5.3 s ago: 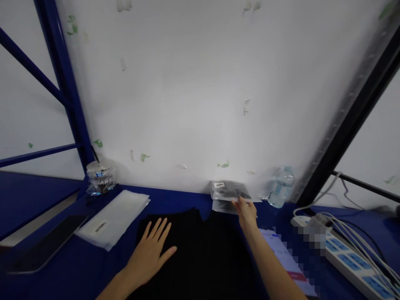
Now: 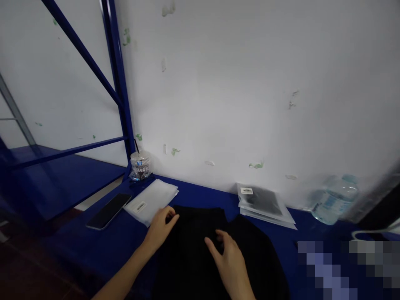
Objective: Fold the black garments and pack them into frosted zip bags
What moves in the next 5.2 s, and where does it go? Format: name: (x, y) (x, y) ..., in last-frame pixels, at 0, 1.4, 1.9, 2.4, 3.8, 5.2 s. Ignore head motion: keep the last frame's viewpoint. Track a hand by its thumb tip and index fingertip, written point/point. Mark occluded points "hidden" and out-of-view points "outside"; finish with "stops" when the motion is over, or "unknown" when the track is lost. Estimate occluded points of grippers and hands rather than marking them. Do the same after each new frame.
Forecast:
frosted zip bag: (151, 200) (188, 234) (190, 226) (194, 227) (195, 240) (206, 236)
black garment: (194, 238) (231, 255) (206, 249) (209, 237) hidden hidden
left hand: (175, 212)/(174, 215) (203, 249)/(206, 250) (196, 231)/(195, 239) (198, 253)/(211, 246) (227, 219)/(229, 221) (208, 229)/(212, 214)
right hand: (210, 236)/(214, 230) (248, 251)/(241, 239) (212, 250)/(212, 236) (213, 235)/(209, 231) (220, 221)/(222, 231) (217, 225)/(214, 223)

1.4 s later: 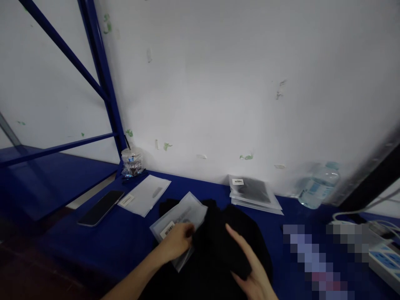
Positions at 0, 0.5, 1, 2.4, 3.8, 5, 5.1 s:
frosted zip bag: (179, 225) (180, 218) (184, 218) (187, 230) (197, 225) (249, 189) (250, 189)
black garment: (220, 242) (196, 237) (200, 227) hidden hidden hidden hidden
left hand: (194, 238)/(197, 239) (187, 222)/(186, 229) (189, 242)/(202, 235) (218, 209)/(219, 210) (200, 220)/(203, 206) (201, 214)/(200, 201) (201, 214)/(200, 201)
right hand: (235, 237)/(230, 226) (201, 238)/(202, 226) (203, 225)/(200, 221) (211, 212)/(213, 220) (207, 215)/(205, 214) (238, 185)/(238, 179) (236, 185)/(237, 178)

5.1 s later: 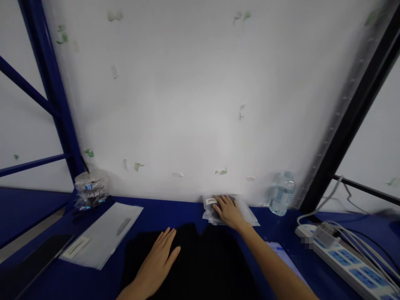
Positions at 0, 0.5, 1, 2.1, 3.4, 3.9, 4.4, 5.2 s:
black garment: (197, 267) (197, 267) (197, 267) (173, 286) outside outside (188, 297) (166, 299)
left hand: (178, 248)/(177, 230) (178, 251)/(178, 231) (178, 253)/(179, 232) (141, 238)/(145, 240) unknown

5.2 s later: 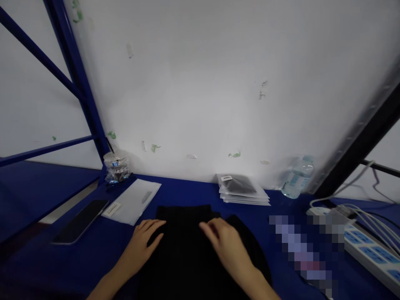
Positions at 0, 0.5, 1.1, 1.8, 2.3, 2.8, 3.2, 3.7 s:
frosted zip bag: (132, 200) (132, 200) (132, 200) (132, 198) (169, 236) (161, 234) (167, 225) (165, 237)
black garment: (186, 248) (193, 246) (173, 248) (188, 245) (233, 237) (190, 248) (181, 247) (189, 244)
left hand: (160, 232)/(167, 222) (160, 240)/(171, 236) (161, 241)/(168, 240) (142, 203)/(142, 206) (175, 256)/(180, 255) (180, 246)/(186, 248) (171, 231)/(172, 241) (184, 242)/(186, 250)
right hand: (206, 225)/(209, 228) (222, 222)/(226, 224) (176, 240)/(181, 230) (185, 240)/(196, 230) (231, 230)/(232, 216) (197, 241)/(196, 229) (192, 259)/(183, 236) (197, 226)/(195, 230)

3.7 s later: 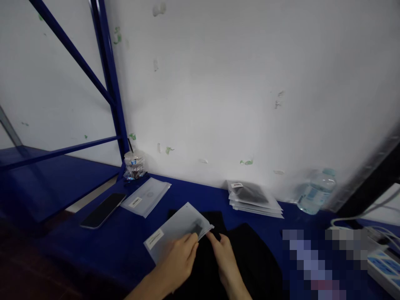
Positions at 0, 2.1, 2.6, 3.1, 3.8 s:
frosted zip bag: (177, 233) (174, 245) (192, 216) (208, 191) (208, 191)
black garment: (244, 265) (244, 265) (244, 265) (244, 265) (196, 257)
right hand: (207, 227)/(204, 231) (209, 239)/(209, 249) (199, 218)/(199, 219) (207, 197)/(206, 198) (219, 238)/(215, 238)

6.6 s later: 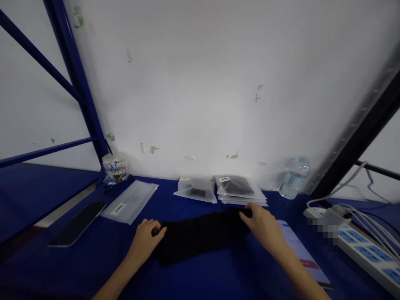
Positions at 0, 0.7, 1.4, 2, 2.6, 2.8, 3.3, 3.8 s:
frosted zip bag: (131, 201) (131, 201) (131, 201) (130, 201) (169, 256) (172, 256) (184, 234) (174, 239)
black garment: (201, 236) (191, 240) (179, 237) (183, 243) (209, 264) (203, 264) (196, 262) (203, 256)
left hand: (166, 226)/(158, 237) (167, 229)/(159, 239) (165, 234)/(164, 243) (144, 202)/(142, 205) (194, 267)/(198, 267) (194, 254)/(196, 258) (182, 247)/(186, 255) (185, 255)/(195, 250)
right hand: (242, 212)/(244, 210) (216, 228)/(223, 222) (172, 251)/(177, 237) (190, 240)/(197, 233) (215, 240)/(211, 233) (205, 247)/(207, 240) (212, 264)/(197, 243) (207, 237)/(199, 241)

